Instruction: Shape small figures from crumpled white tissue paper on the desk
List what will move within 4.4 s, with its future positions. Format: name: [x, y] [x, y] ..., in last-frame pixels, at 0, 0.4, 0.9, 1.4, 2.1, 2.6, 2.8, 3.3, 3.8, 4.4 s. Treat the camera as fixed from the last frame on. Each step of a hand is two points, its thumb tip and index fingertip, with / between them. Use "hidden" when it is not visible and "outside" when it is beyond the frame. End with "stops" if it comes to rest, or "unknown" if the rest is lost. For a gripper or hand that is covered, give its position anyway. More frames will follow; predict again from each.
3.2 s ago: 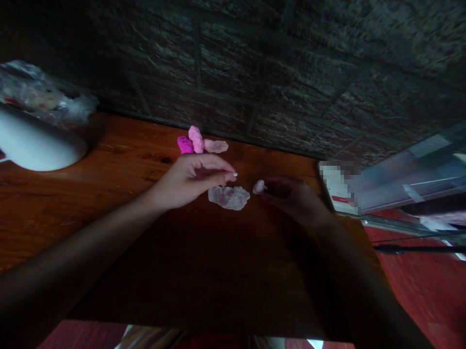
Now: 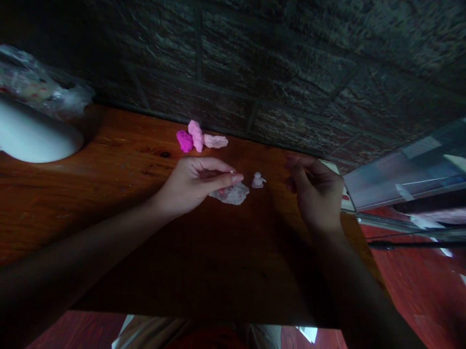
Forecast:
small white tissue figure: [258, 180] [258, 180] [258, 180] [258, 180] [258, 180] [258, 180] [258, 180] [258, 180] [251, 177] [248, 178]
tiny white tissue scrap: [232, 174] [234, 179] [236, 185] [239, 192] [242, 187] [245, 184] [243, 178] [241, 176] [239, 170] hidden
left hand: [247, 180]/[238, 181] [241, 166]/[233, 182] [242, 168]/[232, 184] [251, 185]/[248, 205] [253, 191]/[251, 200] [251, 184]/[247, 193] [248, 180]/[245, 186] [243, 182]/[240, 179] [239, 176]/[239, 171] [242, 179]/[242, 175]
right hand: [288, 161]/[284, 162] [277, 167]/[273, 166] [270, 171]/[267, 169] [242, 200]/[240, 188] [247, 196]/[244, 187] [258, 183]/[253, 179] [288, 162]/[286, 159] [256, 186]/[255, 178] [250, 187]/[252, 177] [247, 190]/[249, 178]

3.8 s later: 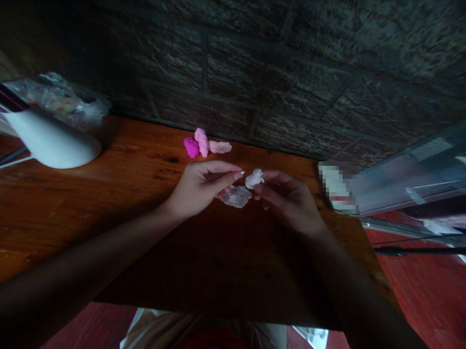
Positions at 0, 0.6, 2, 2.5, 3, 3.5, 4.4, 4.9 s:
small white tissue figure: [254, 179] [251, 179] [253, 178] [256, 175] [252, 179] [251, 181] [252, 177] [272, 170]
left hand: [243, 178]/[242, 174] [245, 181]/[245, 178] [243, 191]/[253, 177] [248, 196]/[260, 169] [254, 193]/[251, 176] [247, 189]/[247, 176] [236, 181]/[247, 178] [235, 169]/[235, 160]
right hand: [253, 189]/[255, 180] [250, 191]/[252, 180] [252, 189]/[252, 177] [255, 185]/[255, 175] [253, 187]/[252, 176] [249, 185]/[248, 178] [252, 180]/[251, 174] [271, 172]/[272, 168]

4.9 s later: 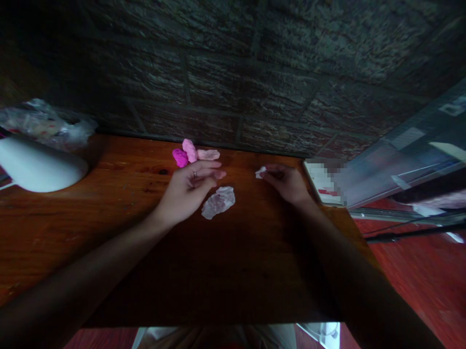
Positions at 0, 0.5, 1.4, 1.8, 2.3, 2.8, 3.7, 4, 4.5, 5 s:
small white tissue figure: [261, 173] [261, 170] [252, 177] [242, 181] [241, 181] [239, 182] [247, 174] [268, 172] stops
left hand: [222, 175]/[223, 167] [235, 207]/[230, 193] [240, 187]/[237, 174] [244, 192]/[235, 182] [243, 189]/[231, 183] [245, 192]/[229, 187] [240, 185]/[233, 174] [236, 186]/[230, 178] [234, 185]/[230, 180] [242, 181]/[236, 179]
right hand: [260, 174]/[260, 171] [272, 173]/[275, 169] [255, 179]/[251, 167] [246, 183]/[241, 181] [245, 181]/[240, 179] [244, 182]/[240, 182] [252, 173]/[250, 170] [268, 172]/[272, 162] [268, 178]/[270, 165] [284, 175]/[282, 168]

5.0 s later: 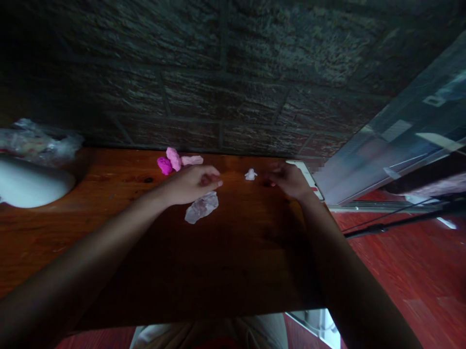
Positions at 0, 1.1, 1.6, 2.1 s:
left hand: [220, 184]/[217, 182] [249, 178]/[253, 173] [249, 177]/[252, 167] [249, 178]/[251, 167]
right hand: [265, 175]/[263, 169] [257, 183]/[248, 184] stops

